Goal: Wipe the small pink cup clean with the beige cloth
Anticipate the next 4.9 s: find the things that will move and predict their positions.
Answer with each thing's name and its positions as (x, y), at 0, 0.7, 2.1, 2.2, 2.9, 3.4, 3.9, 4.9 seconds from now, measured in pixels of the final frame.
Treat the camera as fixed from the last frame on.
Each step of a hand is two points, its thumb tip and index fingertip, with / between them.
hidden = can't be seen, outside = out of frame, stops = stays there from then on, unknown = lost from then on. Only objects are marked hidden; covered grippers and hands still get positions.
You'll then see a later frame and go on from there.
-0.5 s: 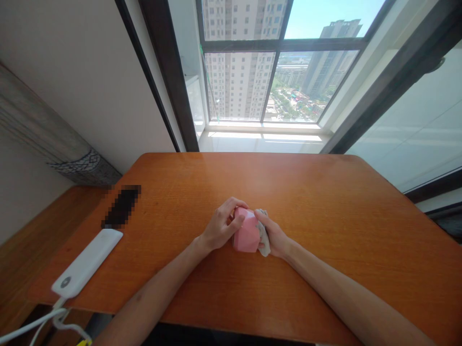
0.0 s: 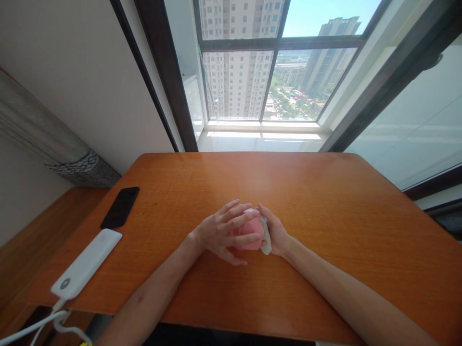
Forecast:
left hand: (244, 268)/(259, 241) (255, 245)/(255, 211) (255, 240)/(252, 211) (254, 231)/(250, 210) (247, 265)/(260, 241) (252, 227)/(252, 209) (250, 255)/(251, 203) (248, 220)/(252, 203)
right hand: (256, 205)/(243, 219) (256, 206)/(248, 224) (255, 209)/(254, 232) (255, 211)/(255, 235) (257, 204)/(248, 226) (255, 210)/(256, 235) (259, 203)/(252, 227) (248, 230)/(257, 240)

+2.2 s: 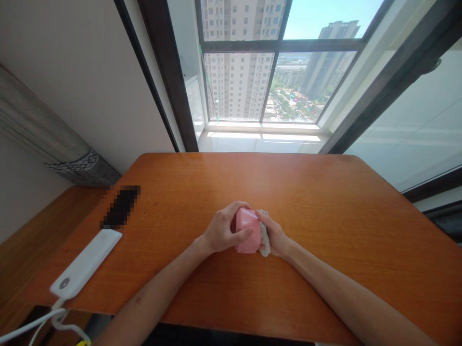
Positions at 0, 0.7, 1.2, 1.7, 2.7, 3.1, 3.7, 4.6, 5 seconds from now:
small pink faceted cup: (248, 231) (250, 233) (248, 229) (249, 229) (245, 228) (252, 229) (247, 226) (237, 216) (238, 215)
beige cloth: (264, 236) (267, 238) (263, 234) (264, 234) (263, 229) (268, 233) (266, 229) (275, 207) (279, 192)
left hand: (255, 231)/(251, 210) (248, 266)/(261, 241) (253, 228)/(253, 209) (251, 256)/(252, 203) (249, 221)/(252, 203) (256, 271)/(255, 212) (252, 240)/(252, 205) (233, 213)/(241, 192) (232, 210)/(241, 195)
right hand: (256, 211)/(256, 235) (258, 205)/(249, 226) (256, 210)/(257, 236) (260, 204)/(253, 227) (249, 231)/(258, 240) (264, 198)/(249, 220) (255, 228)/(256, 238) (274, 204)/(263, 205) (277, 201)/(274, 188)

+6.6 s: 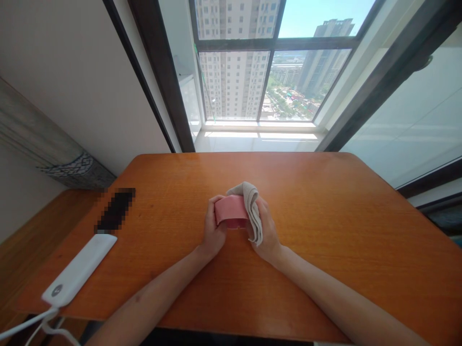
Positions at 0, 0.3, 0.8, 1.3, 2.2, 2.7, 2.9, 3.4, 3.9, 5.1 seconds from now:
small pink faceted cup: (232, 211) (233, 215) (231, 229) (230, 215) (228, 222) (240, 215) (234, 217) (228, 223) stops
beige cloth: (250, 207) (245, 211) (237, 220) (253, 213) (244, 221) (260, 206) (247, 211) (237, 218) (238, 224) (237, 220)
left hand: (230, 213)/(225, 201) (228, 221)/(232, 202) (229, 227)/(235, 221) (224, 216)/(219, 204) (231, 222)/(229, 208) (236, 218)/(231, 203) (238, 220)/(236, 205) (231, 215)/(232, 213) (230, 218)/(232, 214) (230, 214)/(230, 215)
right hand: (246, 221)/(255, 197) (245, 222)/(249, 198) (240, 226)/(236, 208) (246, 227)/(255, 202) (245, 231)/(250, 209) (251, 220)/(261, 199) (249, 218)/(253, 201) (240, 228)/(237, 208) (238, 229)/(233, 214) (238, 223)/(231, 213)

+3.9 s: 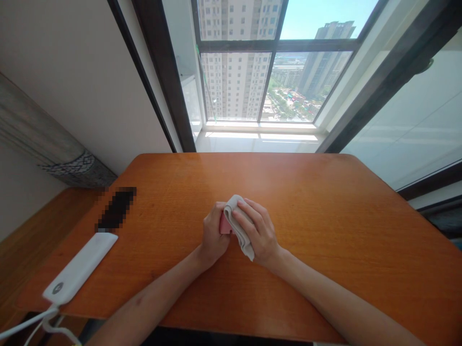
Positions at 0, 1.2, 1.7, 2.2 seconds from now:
small pink faceted cup: (227, 224) (226, 222) (224, 214) (228, 220)
left hand: (231, 218)/(233, 214) (231, 214)/(231, 215) (228, 210)/(226, 206) (238, 219)/(235, 208)
right hand: (239, 229)/(235, 213) (239, 223)/(233, 213) (241, 234)/(248, 215) (242, 220)/(233, 212)

